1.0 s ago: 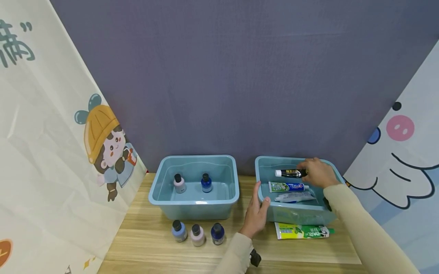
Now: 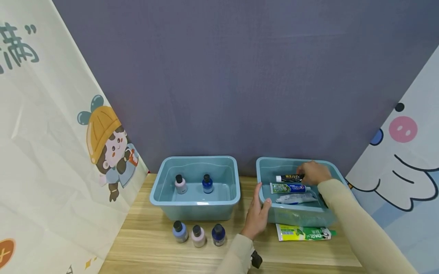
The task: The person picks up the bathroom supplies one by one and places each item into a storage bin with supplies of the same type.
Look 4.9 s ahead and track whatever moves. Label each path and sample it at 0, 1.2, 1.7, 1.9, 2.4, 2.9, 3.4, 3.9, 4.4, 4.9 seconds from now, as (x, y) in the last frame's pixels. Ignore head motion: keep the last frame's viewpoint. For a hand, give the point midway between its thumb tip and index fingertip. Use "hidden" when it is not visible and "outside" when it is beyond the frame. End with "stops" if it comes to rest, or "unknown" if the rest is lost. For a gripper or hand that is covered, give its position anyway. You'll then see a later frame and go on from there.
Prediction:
black toothpaste tube: (290, 179) (290, 184) (296, 194) stops
right hand: (303, 179) (300, 184) (299, 179) (300, 176) (308, 181) (317, 205) (314, 230) (310, 239) (308, 241) (310, 244)

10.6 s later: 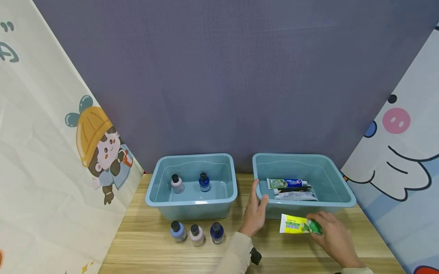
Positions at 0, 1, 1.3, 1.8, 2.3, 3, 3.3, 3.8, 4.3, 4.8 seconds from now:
yellow-green toothpaste tube: (309, 226) (310, 221) (310, 219) (310, 215) (310, 210) (311, 203) (311, 200) (310, 197) (310, 192) (310, 186)
right hand: (312, 228) (313, 222) (314, 220) (314, 216) (315, 212) (315, 205) (315, 202) (315, 198) (314, 193) (315, 187)

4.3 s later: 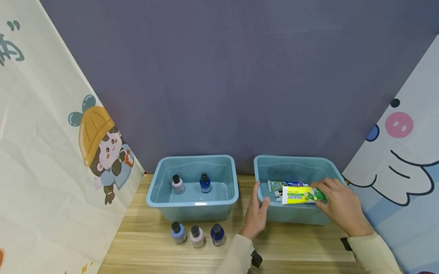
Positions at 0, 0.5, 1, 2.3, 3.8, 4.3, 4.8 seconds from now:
yellow-green toothpaste tube: (311, 195) (310, 188) (309, 184) (303, 177) (296, 175) (295, 174) (292, 193)
right hand: (316, 196) (317, 190) (315, 185) (308, 174) (300, 174) (299, 174) (298, 168)

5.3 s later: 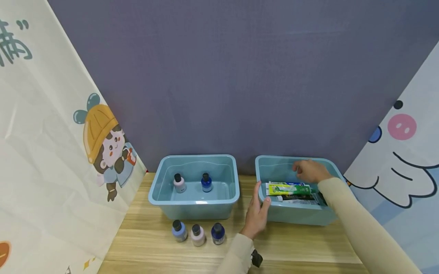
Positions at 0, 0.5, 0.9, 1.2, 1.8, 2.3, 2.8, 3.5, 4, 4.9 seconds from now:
left hand: (267, 189) (264, 193) (269, 224) (268, 246) (230, 245) (195, 232) (178, 226) (178, 229) (179, 229) (174, 227)
right hand: (298, 175) (295, 179) (289, 181) (281, 183) (245, 196) (235, 189) stops

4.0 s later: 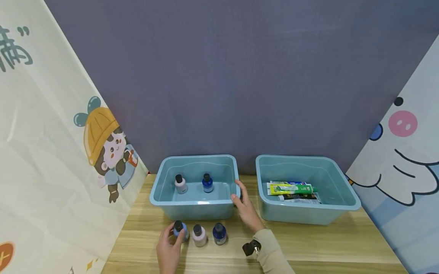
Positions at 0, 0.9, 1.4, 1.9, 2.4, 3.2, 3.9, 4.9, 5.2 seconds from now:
light blue bottle with black cap: (180, 231) (176, 230) (175, 225) (172, 221) (170, 218) (168, 214) (168, 208) (169, 194) (171, 192)
left hand: (180, 229) (175, 227) (173, 221) (170, 217) (167, 214) (164, 209) (164, 203) (166, 190) (166, 186)

